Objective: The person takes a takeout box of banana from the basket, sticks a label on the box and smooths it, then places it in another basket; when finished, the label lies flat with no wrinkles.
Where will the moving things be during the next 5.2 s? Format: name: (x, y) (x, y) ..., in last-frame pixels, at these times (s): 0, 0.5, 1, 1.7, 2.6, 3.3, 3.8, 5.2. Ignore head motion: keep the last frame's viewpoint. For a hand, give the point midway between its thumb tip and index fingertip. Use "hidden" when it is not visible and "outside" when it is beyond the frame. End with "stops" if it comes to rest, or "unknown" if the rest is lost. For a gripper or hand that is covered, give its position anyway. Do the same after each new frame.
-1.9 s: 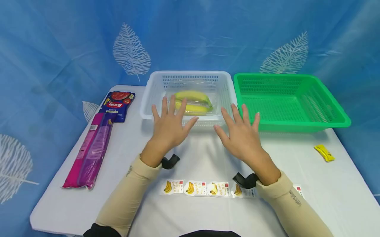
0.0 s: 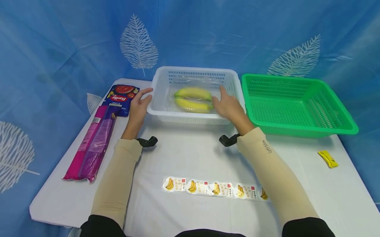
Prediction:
clear plastic box of bananas: (194, 97) (193, 98) (197, 98) (201, 88) (211, 118) (219, 146) stops
left hand: (152, 91) (152, 91) (152, 90) (152, 90) (153, 91) (152, 91) (153, 91) (143, 83)
right hand: (219, 89) (217, 85) (224, 83) (238, 78) (252, 112) (257, 147) stops

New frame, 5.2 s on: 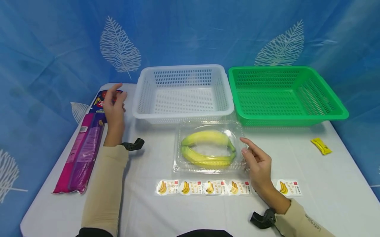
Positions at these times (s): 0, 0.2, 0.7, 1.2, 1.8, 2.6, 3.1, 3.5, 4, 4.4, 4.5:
left hand: (124, 87) (123, 80) (174, 101) (179, 146) (180, 188) (180, 189) (176, 188) (177, 189) (178, 185) (174, 186) (172, 187)

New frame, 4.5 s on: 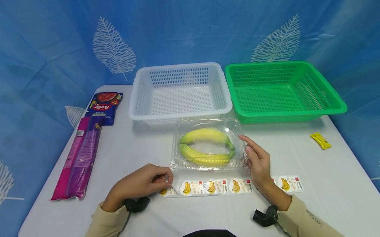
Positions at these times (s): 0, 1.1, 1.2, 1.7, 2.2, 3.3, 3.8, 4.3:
white banana sticker label: (168, 190) (162, 188) (165, 181) (171, 157) (184, 144) (205, 139) (209, 139) (210, 140)
left hand: (172, 189) (157, 182) (160, 178) (172, 152) (191, 136) (215, 133) (219, 133) (212, 135)

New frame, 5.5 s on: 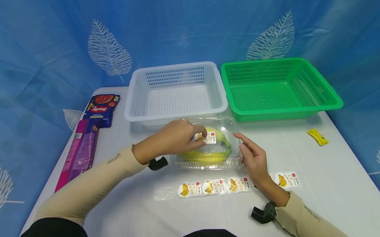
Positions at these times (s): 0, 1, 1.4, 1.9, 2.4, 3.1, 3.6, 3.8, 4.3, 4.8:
clear plastic box of bananas: (204, 143) (204, 143) (203, 143) (204, 142) (205, 142) (204, 143) (205, 143) (205, 143) (208, 146) (217, 147)
white banana sticker label: (204, 138) (204, 138) (204, 138) (204, 137) (205, 137) (204, 137) (205, 138) (205, 138) (207, 140) (216, 141)
left hand: (206, 142) (181, 128) (175, 131) (178, 134) (179, 135) (179, 135) (179, 135) (179, 136) (179, 136) (184, 136)
right hand: (240, 140) (241, 140) (241, 140) (240, 139) (261, 127) (312, 105) stops

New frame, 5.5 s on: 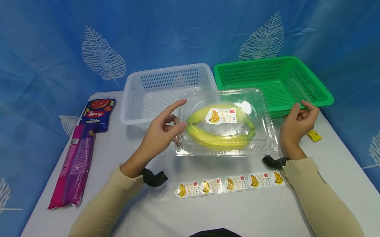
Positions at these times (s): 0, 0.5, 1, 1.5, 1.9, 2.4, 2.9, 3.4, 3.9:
clear plastic box of bananas: (222, 122) (235, 98) (245, 84) (255, 79) (262, 79) (265, 83) (265, 87) (267, 90) (268, 92)
white banana sticker label: (221, 117) (233, 92) (243, 76) (254, 70) (262, 71) (266, 76) (267, 80) (269, 84) (270, 86)
left hand: (186, 112) (201, 90) (215, 75) (227, 69) (238, 67) (246, 69) (250, 72) (252, 77) (251, 84)

